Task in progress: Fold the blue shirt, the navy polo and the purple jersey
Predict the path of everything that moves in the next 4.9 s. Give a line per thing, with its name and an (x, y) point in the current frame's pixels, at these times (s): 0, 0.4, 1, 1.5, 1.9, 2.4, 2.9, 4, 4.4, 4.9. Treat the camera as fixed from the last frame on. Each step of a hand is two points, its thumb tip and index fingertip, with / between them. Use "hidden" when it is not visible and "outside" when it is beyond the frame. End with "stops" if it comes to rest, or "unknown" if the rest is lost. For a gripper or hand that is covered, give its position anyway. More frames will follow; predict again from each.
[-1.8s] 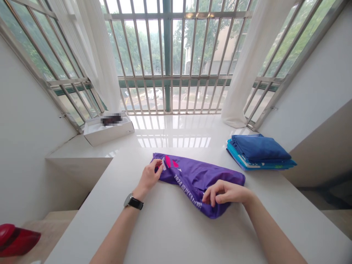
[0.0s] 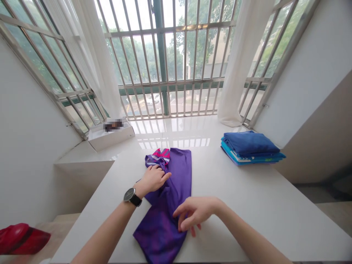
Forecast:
purple jersey: (168, 197) (186, 189) (185, 180) (185, 179) (181, 179) (183, 196) (184, 196) (183, 198) (182, 198) (180, 197)
right hand: (183, 232)/(173, 222) (201, 166)/(199, 166) (209, 165)/(210, 157) (212, 168)/(216, 161) (215, 165)/(217, 169) (215, 172)/(212, 174) (198, 187)/(198, 185) (196, 183)/(198, 186) (195, 186)/(198, 185) (196, 182)/(198, 184)

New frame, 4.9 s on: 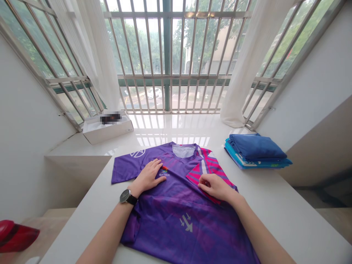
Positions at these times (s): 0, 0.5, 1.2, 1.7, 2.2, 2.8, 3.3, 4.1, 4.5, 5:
purple jersey: (181, 201) (182, 201) (183, 201) (184, 202) (186, 209) (190, 217) (188, 237) (184, 217) (184, 207) (183, 202)
left hand: (166, 178)/(164, 165) (167, 182)/(167, 166) (168, 181)/(167, 166) (167, 181)/(167, 167) (143, 222)/(145, 213) (136, 221)/(136, 218) outside (161, 200)/(163, 179) (173, 162)/(172, 153) (173, 161)/(168, 149)
right hand: (199, 185)/(201, 187) (199, 191)/(201, 189) (203, 180)/(203, 184) (250, 161)/(250, 155) (248, 255)/(241, 235) (255, 243)/(256, 243) unknown

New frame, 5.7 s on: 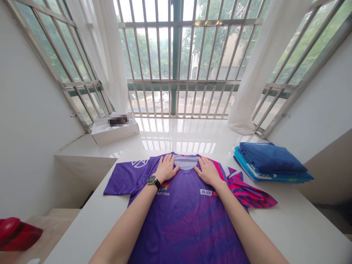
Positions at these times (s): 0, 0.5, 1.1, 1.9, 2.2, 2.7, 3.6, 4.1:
left hand: (179, 166)/(174, 156) (176, 164)/(173, 156) (177, 163)/(173, 154) (205, 187)/(204, 175) (205, 187)/(205, 175) (198, 170)/(201, 169) (198, 176)/(201, 172) (198, 169)/(201, 169)
right hand: (194, 167)/(198, 158) (196, 165)/(199, 158) (220, 164)/(217, 161) (261, 177)/(259, 181) (259, 168)/(256, 173) (228, 161)/(224, 163) (228, 168)/(224, 165) (224, 168)/(223, 169)

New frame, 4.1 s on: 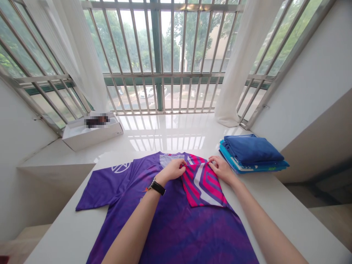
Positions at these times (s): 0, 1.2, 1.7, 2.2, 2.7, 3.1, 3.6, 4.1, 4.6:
left hand: (184, 168)/(187, 167) (179, 169)/(183, 165) (183, 167)/(185, 161) (184, 166)/(184, 160) (183, 166)/(185, 161) (184, 166)/(184, 161) (178, 180)/(183, 171) (179, 177)/(184, 170) (180, 179)/(182, 173)
right hand: (210, 163)/(210, 164) (210, 162)/(207, 160) (213, 161)/(211, 162) (210, 162)/(209, 162) (212, 161)/(210, 163) (212, 161)/(211, 162) (213, 160)/(212, 160) (212, 181)/(211, 168) (228, 203)/(223, 198)

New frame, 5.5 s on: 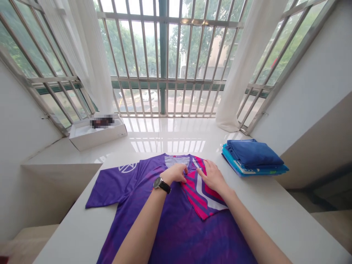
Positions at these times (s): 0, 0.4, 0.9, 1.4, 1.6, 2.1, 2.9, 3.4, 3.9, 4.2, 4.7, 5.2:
purple jersey: (176, 215) (177, 216) (179, 221) (174, 218) (173, 219) (175, 220) (179, 229) (180, 229) (179, 227) (179, 225) (180, 220) (179, 217)
left hand: (185, 183)/(188, 176) (185, 183)/(187, 177) (172, 163)/(171, 160) (107, 176)/(100, 179) (107, 177)/(102, 180) (99, 180)/(96, 181) (131, 211)/(136, 197) (123, 213)/(126, 206) (122, 208)/(129, 202) (136, 189)/(138, 184) (168, 167)/(168, 161) (168, 164)/(167, 156)
right hand: (200, 169)/(204, 163) (201, 171)/(204, 162) (194, 177)/(201, 164) stops

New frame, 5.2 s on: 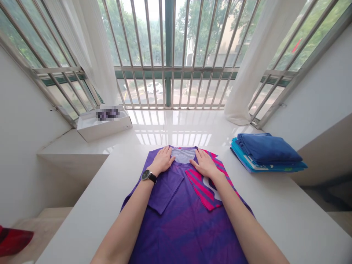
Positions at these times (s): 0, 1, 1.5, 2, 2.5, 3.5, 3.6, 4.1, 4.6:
left hand: (174, 156)/(172, 148) (162, 167)/(165, 163) (155, 158)/(157, 159) (155, 157)/(158, 155) (186, 170)/(186, 171) (189, 169)/(186, 170) (188, 167)/(186, 169) (186, 165)/(184, 166) (176, 162)/(176, 164)
right hand: (190, 159)/(195, 150) (177, 174)/(180, 175) (179, 168)/(181, 170) (184, 165)/(184, 165) (195, 170)/(191, 167) (217, 158)/(215, 159) (217, 158)/(216, 159) (217, 157)/(216, 158) (217, 155)/(216, 156)

